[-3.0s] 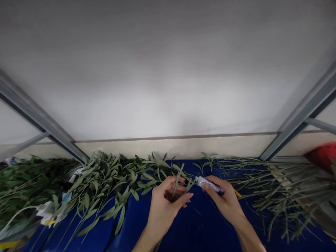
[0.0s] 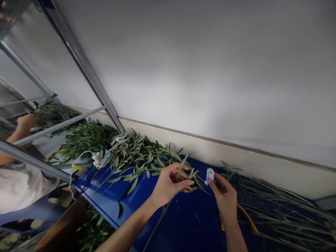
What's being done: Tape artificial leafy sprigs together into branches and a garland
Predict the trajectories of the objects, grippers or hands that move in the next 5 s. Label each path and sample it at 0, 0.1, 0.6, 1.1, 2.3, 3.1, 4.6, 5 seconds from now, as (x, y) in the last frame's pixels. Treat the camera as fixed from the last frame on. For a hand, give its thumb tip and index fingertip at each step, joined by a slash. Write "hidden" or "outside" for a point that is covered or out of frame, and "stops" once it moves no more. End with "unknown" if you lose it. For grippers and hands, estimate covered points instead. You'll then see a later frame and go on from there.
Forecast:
forked grey-green artificial stem: (173, 186) (175, 186) (177, 173) (175, 165) (180, 170) (186, 179) (182, 178) (183, 178)
white and blue glue tube: (210, 176) (211, 175) (205, 161) (200, 156) stops
small light green leafy sprig: (215, 173) (215, 173) (215, 173) (215, 173) (215, 173) (230, 167) (219, 165) (222, 163)
left hand: (196, 183)/(189, 172) (197, 182)/(190, 171) (193, 162)/(186, 157) (189, 152)/(186, 148) (192, 159)/(194, 149) (199, 172)/(202, 162) stops
right hand: (209, 179)/(211, 174) (210, 178)/(212, 174) (204, 160)/(206, 159) (202, 158)/(202, 156) (226, 176)/(225, 180) (221, 165)/(230, 165) (212, 163)/(216, 163) (214, 161)/(219, 161)

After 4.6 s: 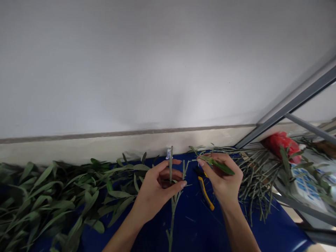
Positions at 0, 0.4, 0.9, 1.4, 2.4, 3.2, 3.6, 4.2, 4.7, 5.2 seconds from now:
forked grey-green artificial stem: (173, 206) (175, 207) (176, 208) (176, 203) (179, 201) (178, 202) (177, 203) (172, 201) (167, 194) (164, 196)
small light green leafy sprig: (211, 162) (211, 157) (205, 150) (200, 146) (202, 147) (199, 147) (199, 147) (197, 149) (200, 150) (199, 151)
left hand: (187, 181)/(182, 164) (190, 183)/(185, 166) (190, 182)/(184, 165) (187, 180)/(180, 163) (189, 179)/(178, 163) (189, 178)/(179, 164) (188, 178)/(179, 164) (188, 179)/(180, 165) (186, 174)/(175, 158) (186, 172)/(174, 157)
right hand: (200, 162)/(206, 160) (201, 158)/(206, 156) (197, 158)/(202, 153) (195, 154)/(200, 150) (194, 154)/(200, 151) (193, 154)/(199, 151) (193, 154)/(199, 151) (193, 157)/(197, 154) stops

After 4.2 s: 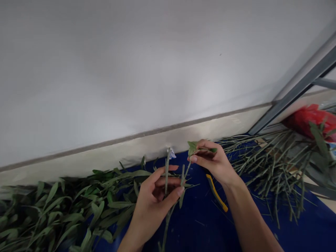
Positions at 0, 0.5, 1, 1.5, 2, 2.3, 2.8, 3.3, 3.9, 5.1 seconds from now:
forked grey-green artificial stem: (168, 216) (160, 208) (157, 211) (155, 214) (155, 211) (156, 214) (162, 216) (166, 224) (156, 230) (152, 235)
small light green leafy sprig: (194, 148) (197, 150) (196, 151) (197, 152) (196, 157) (198, 157) (202, 154) (201, 150) (189, 146) (177, 151)
left hand: (185, 187)/(177, 169) (181, 182)/(171, 161) (180, 180)/(169, 161) (180, 183)/(170, 161) (181, 184)/(170, 162) (182, 186)/(173, 163) (185, 188)/(180, 168) (176, 184)/(179, 169) (165, 184)/(164, 166) (159, 191)/(156, 173)
right hand: (189, 160)/(194, 155) (189, 159)/(192, 155) (189, 159)/(192, 155) (189, 164)/(193, 159) (188, 168)/(194, 161) (190, 168)/(196, 161) (193, 168)/(197, 153) (196, 167)/(200, 132) (199, 144)/(201, 133) (199, 140)/(203, 133)

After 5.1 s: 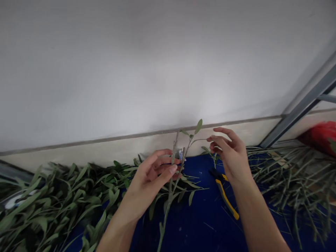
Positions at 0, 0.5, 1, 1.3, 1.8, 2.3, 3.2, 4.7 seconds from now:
forked grey-green artificial stem: (170, 198) (144, 184) (147, 190) (156, 193) (160, 197) (161, 201) stops
white and blue glue tube: (181, 155) (181, 155) (182, 153) (198, 150) (201, 150) (200, 151) (202, 152) (202, 150)
small light green leafy sprig: (193, 137) (151, 119) (140, 123) (153, 122) (160, 128) (163, 129) (164, 129) (162, 128)
left hand: (177, 166)/(174, 154) (145, 150)/(144, 140) (162, 155)/(159, 156) (175, 160)/(174, 157) (182, 165)/(179, 164) (183, 170)/(182, 169) (183, 170)/(181, 169) (180, 170)/(179, 168)
right hand: (211, 135)/(214, 131) (206, 144)/(205, 143) (178, 154)/(184, 154) (193, 149)/(195, 144) (196, 153)/(194, 153) (194, 154)/(192, 153) stops

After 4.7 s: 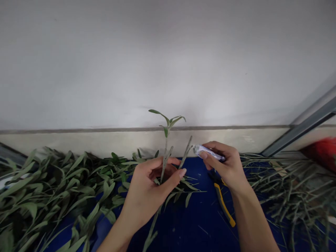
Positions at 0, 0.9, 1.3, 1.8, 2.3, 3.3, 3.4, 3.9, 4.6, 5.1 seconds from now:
forked grey-green artificial stem: (160, 202) (159, 201) (159, 202) (159, 202) (158, 201) (159, 201) (159, 201) (157, 201) (139, 192) (135, 194)
white and blue glue tube: (207, 152) (205, 150) (202, 153) (201, 157) (203, 158) (201, 157) (202, 157) (202, 155) (213, 140) (183, 152)
small light green leafy sprig: (168, 124) (165, 123) (167, 123) (166, 123) (163, 123) (164, 123) (163, 122) (161, 122) (132, 110) (126, 109)
left hand: (184, 171)/(183, 169) (182, 168)/(180, 165) (183, 170)/(180, 166) (182, 169)/(180, 165) (182, 169)/(179, 164) (182, 169)/(179, 164) (181, 168)/(179, 163) (179, 166)/(176, 161) (159, 154)/(154, 150) (156, 152)/(151, 148)
right hand: (199, 153)/(199, 154) (202, 150)/(200, 150) (197, 152)/(197, 150) (195, 154)/(195, 156) (197, 156)/(198, 157) (195, 156)/(195, 156) (196, 155)/(195, 155) (196, 155)/(196, 154) (218, 139)/(217, 138) (184, 152)/(186, 150)

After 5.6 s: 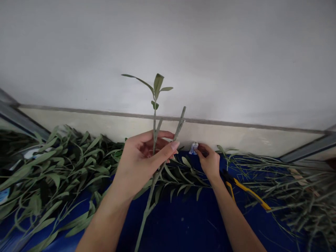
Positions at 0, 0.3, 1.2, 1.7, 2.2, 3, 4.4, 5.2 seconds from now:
forked grey-green artificial stem: (155, 178) (154, 179) (131, 185) (100, 187) (90, 183) (88, 183) (150, 171) (172, 181)
small light green leafy sprig: (156, 93) (155, 93) (124, 96) (75, 94) (67, 106) (63, 101) (157, 105) (182, 114)
small dark green leafy sprig: hidden hidden hidden hidden hidden hidden (211, 134) (224, 142)
left hand: (178, 143)/(177, 139) (174, 140)/(175, 139) (138, 146)/(152, 133) (101, 144)/(122, 131) (90, 146)/(110, 135) (84, 145)/(108, 135) (162, 140)/(170, 136) (197, 152)/(193, 152)
right hand: (196, 148)/(196, 147) (196, 151)/(201, 151) (181, 185)/(179, 157) (183, 181)/(177, 165) (136, 184)/(139, 181) (134, 178)/(136, 177) (208, 138)/(210, 140) (211, 143)/(220, 141)

